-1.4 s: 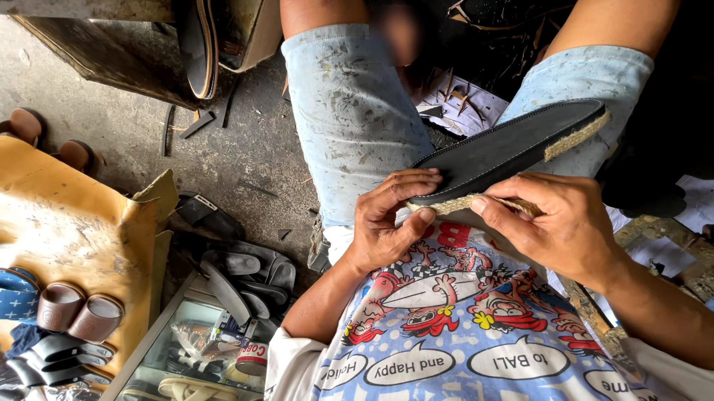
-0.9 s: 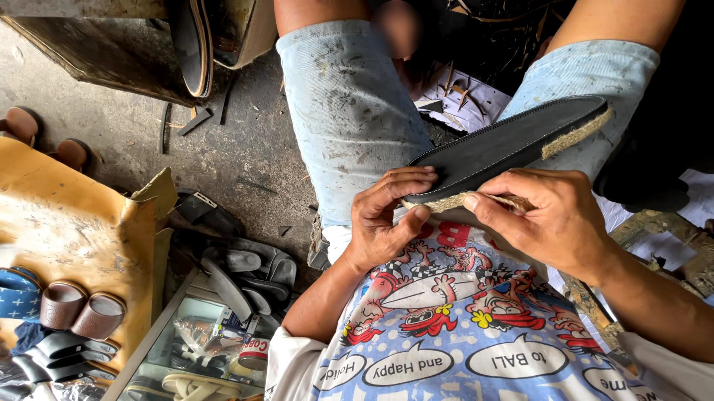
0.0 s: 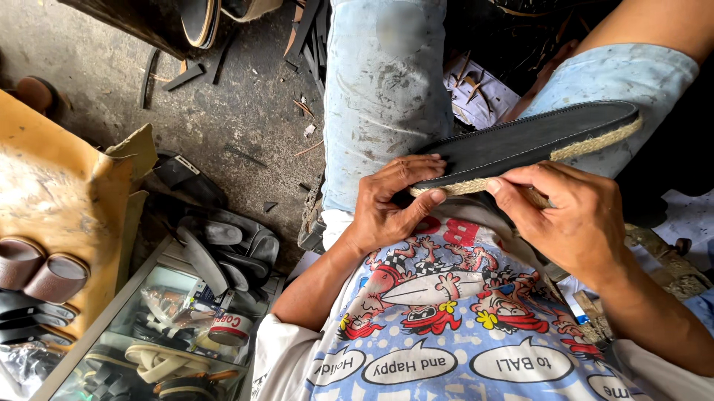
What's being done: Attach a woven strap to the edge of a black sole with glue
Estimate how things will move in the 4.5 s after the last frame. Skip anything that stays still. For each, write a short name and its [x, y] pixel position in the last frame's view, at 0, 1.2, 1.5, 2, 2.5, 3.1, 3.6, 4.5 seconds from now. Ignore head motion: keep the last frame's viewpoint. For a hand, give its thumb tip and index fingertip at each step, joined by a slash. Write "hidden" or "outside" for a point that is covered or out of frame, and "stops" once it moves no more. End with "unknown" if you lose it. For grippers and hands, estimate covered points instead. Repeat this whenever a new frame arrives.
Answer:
black shoe sole: [524, 143] [534, 137] [534, 134] [539, 131] [537, 134] [534, 131] [529, 130] [515, 133]
woven jute strap: [474, 185] [484, 180] [506, 177] [506, 172] [518, 170] [526, 165] [527, 162] [536, 152]
left hand: [441, 193]/[443, 174] [468, 187]/[468, 158] [468, 181]/[473, 165] [467, 179]/[471, 163] [481, 180]/[483, 161] [479, 184]/[493, 171] [478, 188]/[500, 175] [487, 184]/[520, 160]
right hand: [496, 180]/[503, 185] [497, 186]/[505, 182] [545, 179]/[554, 177] [538, 165]/[552, 166] [562, 162]/[566, 156] [569, 153]/[571, 149] [568, 149]/[568, 146] [554, 148]/[573, 127]

